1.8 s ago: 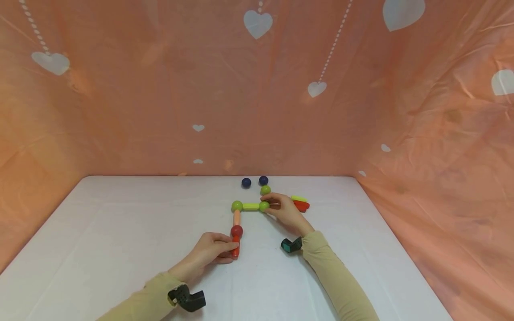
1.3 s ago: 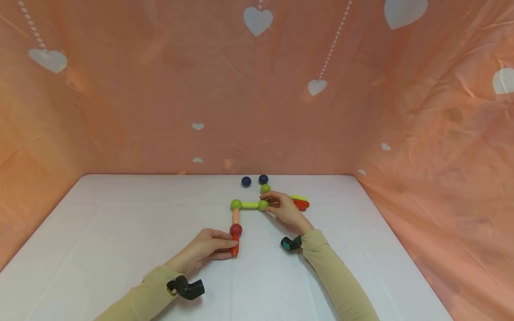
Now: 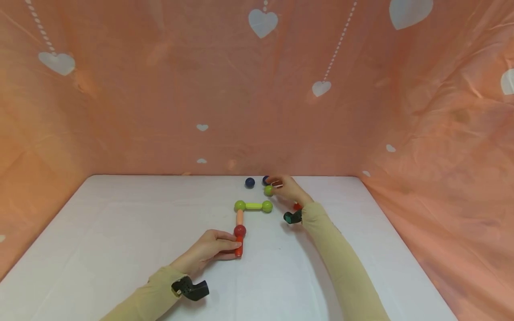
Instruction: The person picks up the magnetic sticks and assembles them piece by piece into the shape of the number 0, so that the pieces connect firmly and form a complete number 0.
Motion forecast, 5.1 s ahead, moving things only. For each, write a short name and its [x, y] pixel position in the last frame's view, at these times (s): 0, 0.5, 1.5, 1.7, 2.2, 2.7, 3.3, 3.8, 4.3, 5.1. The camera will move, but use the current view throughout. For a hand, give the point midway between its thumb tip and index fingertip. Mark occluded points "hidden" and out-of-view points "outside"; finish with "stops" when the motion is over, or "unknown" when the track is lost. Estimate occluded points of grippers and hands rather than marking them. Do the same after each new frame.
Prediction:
green magnetic ball: [269, 190] [272, 188] [251, 258] [250, 259] [241, 263] stops
right hand: [264, 187] [266, 187] [246, 257] [244, 258] [240, 259] [240, 260] [250, 244] [287, 208] [296, 211] [297, 209]

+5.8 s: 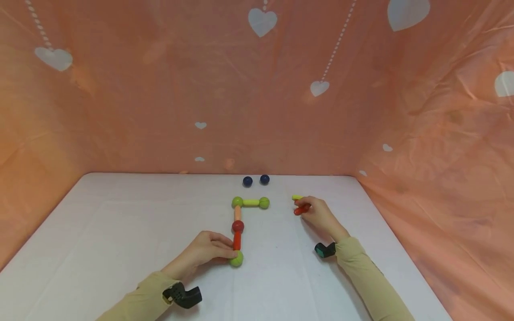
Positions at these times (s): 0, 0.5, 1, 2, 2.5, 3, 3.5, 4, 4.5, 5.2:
red magnetic stick: [301, 210] [300, 214] [274, 240] [255, 258] stops
right hand: [295, 210] [294, 216] [267, 242] [247, 260] [249, 259] [252, 251] [267, 182] [263, 177] [261, 180] [268, 180]

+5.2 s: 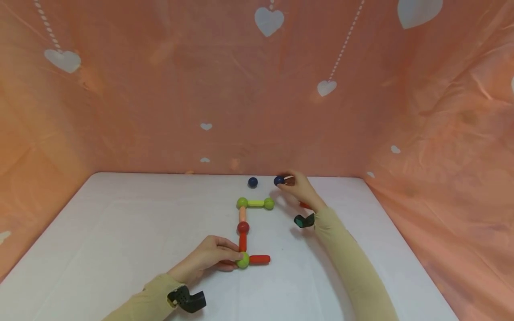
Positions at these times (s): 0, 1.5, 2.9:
dark blue magnetic ball: [279, 181] [279, 256] [277, 258]
right hand: [274, 181] [275, 258] [302, 203]

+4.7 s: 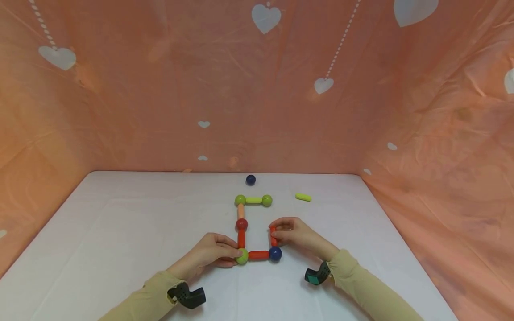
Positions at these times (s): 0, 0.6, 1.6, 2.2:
right hand: [268, 231] [269, 232] [269, 228] [269, 189]

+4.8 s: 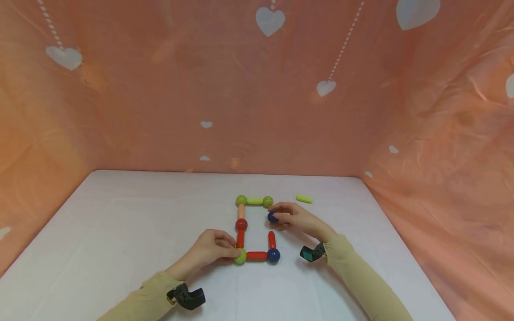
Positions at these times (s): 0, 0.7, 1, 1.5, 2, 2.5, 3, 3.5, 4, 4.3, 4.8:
yellow-green magnetic stick: [304, 199] [304, 199] [304, 199] [304, 199] [304, 199] [304, 199] [304, 199] [304, 199] [305, 198] [305, 198] [292, 200]
left hand: [236, 250] [248, 237] [259, 235] [269, 238] [270, 237] [270, 237] [267, 233] stops
right hand: [268, 214] [268, 220] [269, 221] [271, 217] [267, 218] [268, 221] [272, 220] [299, 189] [299, 198] [299, 197] [287, 196]

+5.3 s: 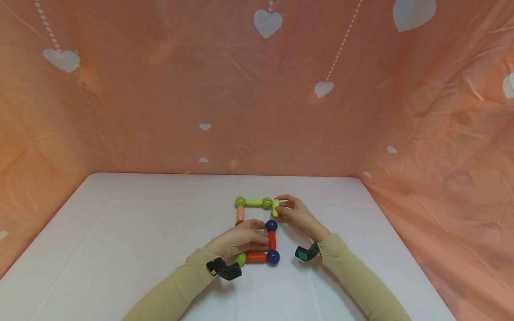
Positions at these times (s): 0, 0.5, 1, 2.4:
left hand: [264, 233] [264, 233] [263, 232] [236, 212]
right hand: [273, 205] [269, 208] [268, 213] [271, 219]

